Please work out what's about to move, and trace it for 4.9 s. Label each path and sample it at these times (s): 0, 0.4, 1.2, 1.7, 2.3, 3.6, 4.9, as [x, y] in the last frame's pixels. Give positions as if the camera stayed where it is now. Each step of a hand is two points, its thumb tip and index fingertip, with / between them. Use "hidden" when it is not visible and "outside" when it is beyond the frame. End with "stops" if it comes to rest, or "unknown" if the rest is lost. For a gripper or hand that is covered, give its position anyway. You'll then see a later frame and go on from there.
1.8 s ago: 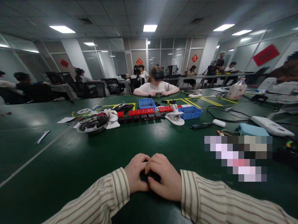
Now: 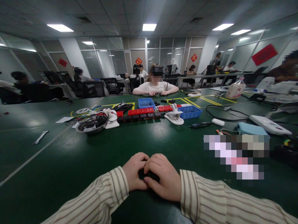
left hand: [148, 183]/[148, 175] [150, 186]/[153, 162] [148, 185]/[154, 169] [152, 184]/[150, 169] [150, 186]/[153, 170] [154, 191]/[151, 164] [150, 181]/[148, 170]
right hand: [148, 178]/[146, 175] [150, 184]/[142, 169] [154, 185]/[146, 189] [145, 177]/[148, 169] [153, 184]/[143, 185] [143, 179]/[147, 165] [146, 174]/[146, 169]

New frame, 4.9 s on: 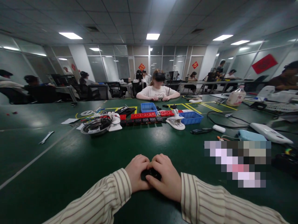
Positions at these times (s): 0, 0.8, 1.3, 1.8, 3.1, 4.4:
left hand: [151, 184]/[149, 173] [155, 184]/[151, 168] [152, 184]/[152, 173] [156, 185]/[152, 169] [151, 184]/[152, 176] [156, 189]/[154, 166]
right hand: [148, 177]/[148, 171] [145, 179]/[149, 168] [158, 183]/[149, 185] [148, 174]/[152, 169] [155, 182]/[151, 188] [145, 181]/[149, 168]

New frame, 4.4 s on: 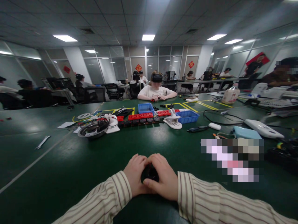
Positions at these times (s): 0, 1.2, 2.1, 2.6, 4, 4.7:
black round plastic housing: [149, 174] [149, 176] [148, 175] [144, 178] [150, 174] [147, 179]
left hand: [154, 188]/[151, 166] [151, 187]/[150, 173] [152, 188]/[149, 171] [148, 187]/[152, 174] [154, 188]/[153, 169] [149, 190]/[152, 173]
right hand: [142, 181]/[145, 168] [145, 180]/[146, 173] [144, 181]/[146, 171] [152, 184]/[144, 189] [145, 174]/[149, 170] [148, 187]/[142, 179]

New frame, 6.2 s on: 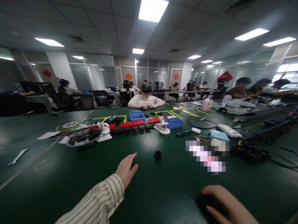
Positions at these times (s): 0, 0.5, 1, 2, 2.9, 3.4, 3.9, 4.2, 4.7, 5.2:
black round plastic housing: [212, 205] [242, 179] [265, 159] stops
small black ring nut: [158, 155] [158, 155] [158, 155] outside [248, 144] hidden hidden hidden hidden hidden
black round plastic housing: [250, 156] [250, 156] [250, 156] [250, 156] [246, 149] [241, 152] [183, 161] [145, 168] [139, 164] [137, 176]
left hand: [136, 163]/[136, 154] [137, 164]/[136, 155] [141, 167]/[137, 157] [138, 171]/[136, 158] [138, 171]/[136, 159] [139, 171]/[136, 159] [138, 169]/[133, 153] [125, 163]/[128, 157] [136, 179]/[133, 164] [141, 183]/[139, 173]

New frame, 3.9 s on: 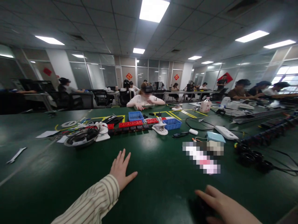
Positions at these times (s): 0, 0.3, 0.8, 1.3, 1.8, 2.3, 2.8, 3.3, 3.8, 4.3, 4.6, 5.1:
black round plastic housing: [178, 163] [141, 169] [135, 164] [133, 176] [133, 178] [133, 178] [136, 176] [135, 176] [135, 176] [131, 180] [132, 178] [131, 174]
left hand: [134, 169]/[129, 154] [121, 163]/[124, 158] [131, 179]/[129, 164] [137, 183]/[135, 173] [140, 186]/[138, 175] [138, 189]/[138, 174] [139, 191]/[140, 173] [137, 197]/[130, 174] [138, 191]/[136, 175] [132, 187]/[131, 181] [133, 186]/[133, 178] [134, 181]/[133, 173]

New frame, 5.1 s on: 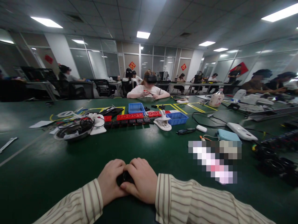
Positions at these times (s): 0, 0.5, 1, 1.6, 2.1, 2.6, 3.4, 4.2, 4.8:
black round plastic housing: [125, 179] [126, 188] [128, 185] [128, 200] [126, 195] [129, 200] [131, 202] [129, 202] [123, 207]
left hand: [129, 187]/[128, 176] [129, 202]/[136, 168] [132, 200]/[127, 177] [130, 213]/[126, 175] [129, 213]/[134, 188] outside/[131, 189] outside/[131, 184] outside/[132, 184] outside/[130, 200]
right hand: [122, 188]/[124, 173] [128, 192]/[120, 184] [117, 199]/[130, 178] outside/[122, 184] outside [115, 220]/[128, 188] [125, 202]/[133, 180] [125, 209]/[128, 182] outside

